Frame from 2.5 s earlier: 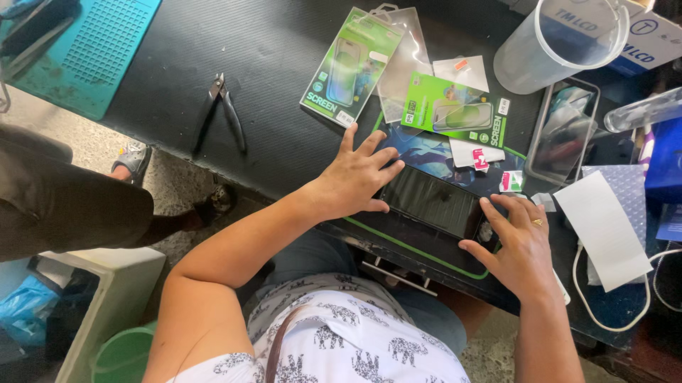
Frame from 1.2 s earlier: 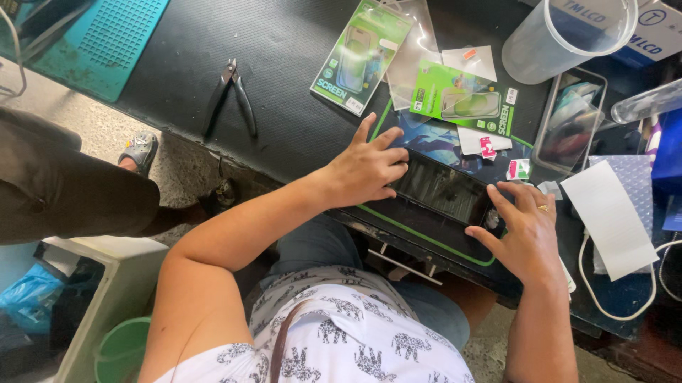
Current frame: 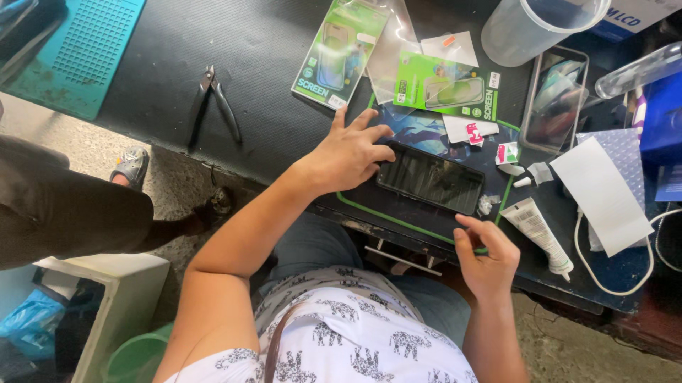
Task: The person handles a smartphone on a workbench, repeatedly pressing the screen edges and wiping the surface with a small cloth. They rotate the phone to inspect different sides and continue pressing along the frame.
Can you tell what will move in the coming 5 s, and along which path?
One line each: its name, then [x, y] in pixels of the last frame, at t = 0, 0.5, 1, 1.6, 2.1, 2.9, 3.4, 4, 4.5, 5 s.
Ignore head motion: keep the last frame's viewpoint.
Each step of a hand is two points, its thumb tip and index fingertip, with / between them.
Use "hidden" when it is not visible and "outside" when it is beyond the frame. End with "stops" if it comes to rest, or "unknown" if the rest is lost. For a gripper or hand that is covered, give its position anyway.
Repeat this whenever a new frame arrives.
left hand: [373, 171]/[390, 159] [373, 173]/[399, 160] [373, 182]/[397, 156] [373, 184]/[400, 157] [374, 184]/[401, 157] [376, 185]/[402, 158] [375, 186]/[401, 159] [375, 184]/[404, 144] [376, 185]/[406, 138] [377, 186]/[408, 137]
right hand: [459, 231]/[462, 220] [474, 234]/[474, 225] [407, 221]/[410, 191] [458, 233]/[456, 208] [467, 232]/[464, 211] [471, 227]/[467, 209] [474, 224]/[467, 204] [450, 224]/[440, 200] [441, 223]/[430, 199] [439, 219]/[428, 194]

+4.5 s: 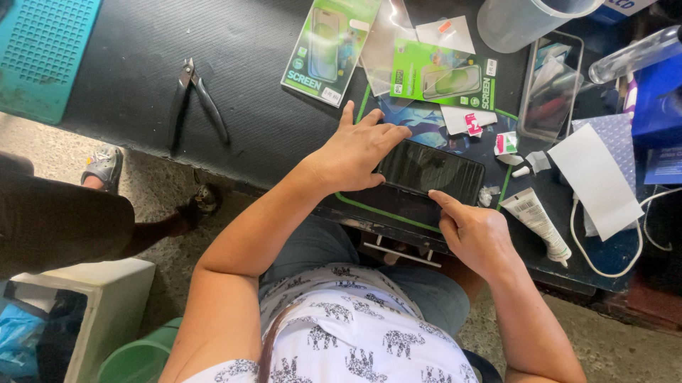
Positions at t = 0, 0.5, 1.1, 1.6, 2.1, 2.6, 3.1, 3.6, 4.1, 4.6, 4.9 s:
left hand: [378, 180]/[407, 130] [379, 181]/[408, 130] [380, 182]/[406, 129] [383, 181]/[411, 128] [382, 182]/[404, 147] [388, 188]/[417, 150] [391, 185]/[416, 142] [393, 181]/[414, 145] [392, 182]/[414, 146] [390, 181]/[413, 146] [389, 181]/[401, 125]
right hand: [445, 216]/[433, 192] [443, 212]/[431, 188] [462, 212]/[448, 192] [458, 203]/[447, 182] [454, 206]/[443, 183] [474, 214]/[465, 191] [461, 192]/[450, 171] [465, 175]/[457, 157] [468, 172]/[459, 155] [471, 171]/[463, 149] [516, 185]/[502, 167]

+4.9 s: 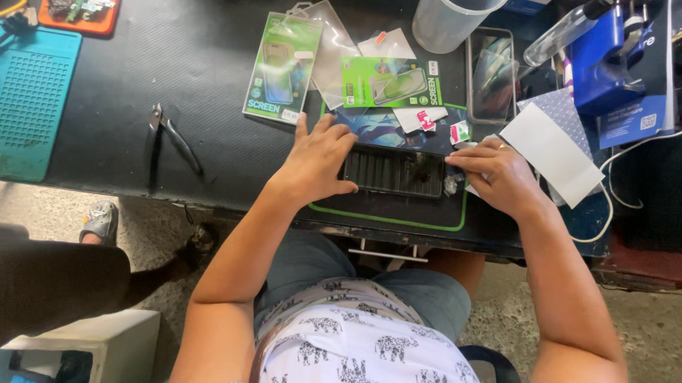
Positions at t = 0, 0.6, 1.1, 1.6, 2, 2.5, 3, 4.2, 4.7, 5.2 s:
black smartphone: [392, 171] [393, 173] [393, 171] [392, 169] [391, 167] [393, 166] [399, 169] [432, 121] [403, 155] [403, 167]
left hand: [351, 189]/[352, 136] [350, 189]/[347, 145] [349, 188]/[347, 145] [350, 186]/[346, 149] [351, 186]/[347, 149] [348, 183]/[345, 151] [382, 181]/[393, 143] [391, 161]/[395, 147] [377, 154]/[384, 113] [378, 137]/[381, 112]
right hand: [469, 175]/[451, 160] [456, 171]/[436, 159] [430, 163]/[412, 153] [398, 154]/[379, 146] [380, 151]/[359, 143] [429, 159]/[406, 150] [456, 202]/[441, 187] [417, 160]/[422, 134] [407, 191]/[400, 157] [413, 201]/[405, 167]

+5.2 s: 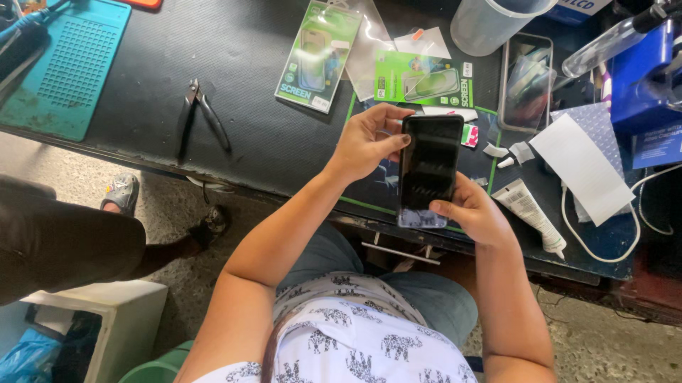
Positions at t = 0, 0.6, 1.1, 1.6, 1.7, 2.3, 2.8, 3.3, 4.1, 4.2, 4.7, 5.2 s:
black smartphone: [428, 171] [438, 176] [438, 179] [440, 180] [440, 181] [436, 166] [435, 173] [423, 166] [428, 173] [426, 171] [417, 179] [419, 187]
left hand: [407, 139]/[413, 114] [402, 162]/[416, 133] [410, 169]/[413, 136] [413, 174]/[408, 138] [416, 173]/[409, 136] [397, 165]/[404, 129] [397, 176]/[406, 139] [382, 169]/[382, 137] [387, 176]/[397, 146] [386, 173]/[397, 145] [378, 173]/[392, 143] [375, 198]/[386, 149]
right hand: [435, 207]/[430, 172] [471, 180]/[465, 164] [463, 181]/[458, 167] [461, 182]/[456, 166] [460, 181]/[456, 167] [469, 194]/[474, 156] [453, 194]/[474, 158] [474, 192]/[481, 158] [485, 172]/[485, 158] [484, 170]/[483, 161] [489, 140]/[489, 132] [495, 160]/[497, 154]

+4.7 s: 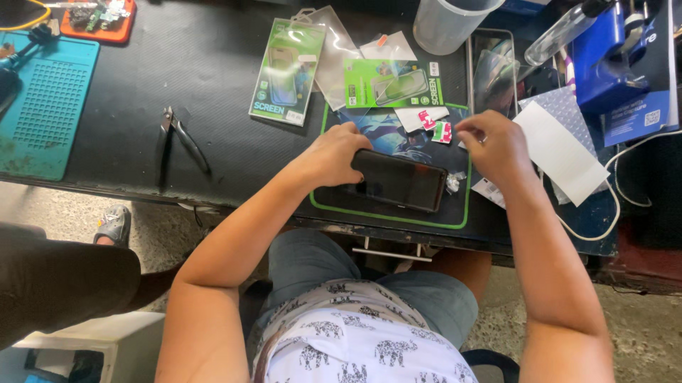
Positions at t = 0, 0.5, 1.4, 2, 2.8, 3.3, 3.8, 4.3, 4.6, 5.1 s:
black smartphone: [396, 181] [398, 188] [393, 187] [396, 187] [400, 185] [398, 187] [397, 143] [401, 161] [384, 153] [398, 185]
small white wipe cloth: [465, 144] [466, 153] [362, 162] [389, 167] [423, 171] [432, 196] [474, 143] [431, 141] [458, 135] [458, 135]
left hand: [358, 179]/[369, 148] [357, 204]/[363, 155] [350, 203]/[354, 178] [353, 202]/[357, 179] [356, 200]/[360, 175] [387, 205]/[396, 160] [399, 154]/[399, 123] [404, 171]/[401, 154] [395, 160]/[384, 143] [364, 183]/[351, 167]
right hand: [460, 135]/[460, 128] [470, 154]/[471, 148] [362, 166]/[373, 156] [392, 171]/[404, 160] [425, 178]/[438, 166] [435, 201]/[447, 168] [473, 146]/[473, 143] [437, 137]/[442, 137] [433, 150]/[427, 148] [441, 179]/[440, 167]

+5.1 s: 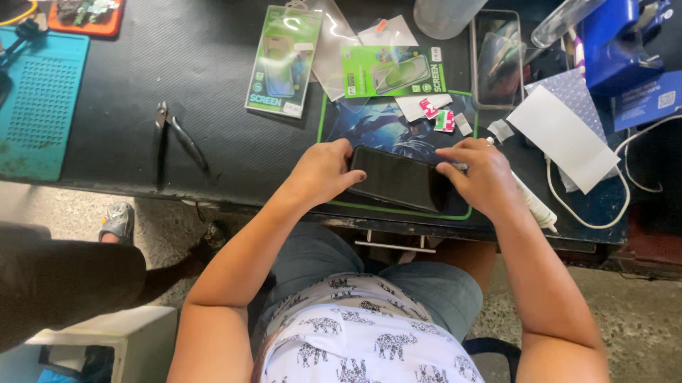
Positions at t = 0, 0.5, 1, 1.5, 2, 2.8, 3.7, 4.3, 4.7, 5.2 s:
black smartphone: [397, 179] [397, 182] [398, 184] [400, 183] [397, 183] [393, 183] [395, 181] [381, 185] stops
left hand: [362, 177]/[349, 160] [352, 197]/[352, 163] [353, 200]/[353, 166] [353, 199]/[353, 165] [352, 199]/[352, 166] [352, 199]/[350, 167] [351, 197]/[351, 165] [329, 191]/[332, 183] [326, 202]/[334, 190] [323, 205]/[335, 189]
right hand: [442, 171]/[440, 159] [473, 189]/[455, 179] [470, 186]/[446, 176] [456, 182]/[432, 173] [440, 175]/[416, 169] [410, 164]/[385, 160] [388, 157]/[363, 154] [404, 192]/[397, 164] [406, 213]/[403, 176] [406, 211]/[401, 175]

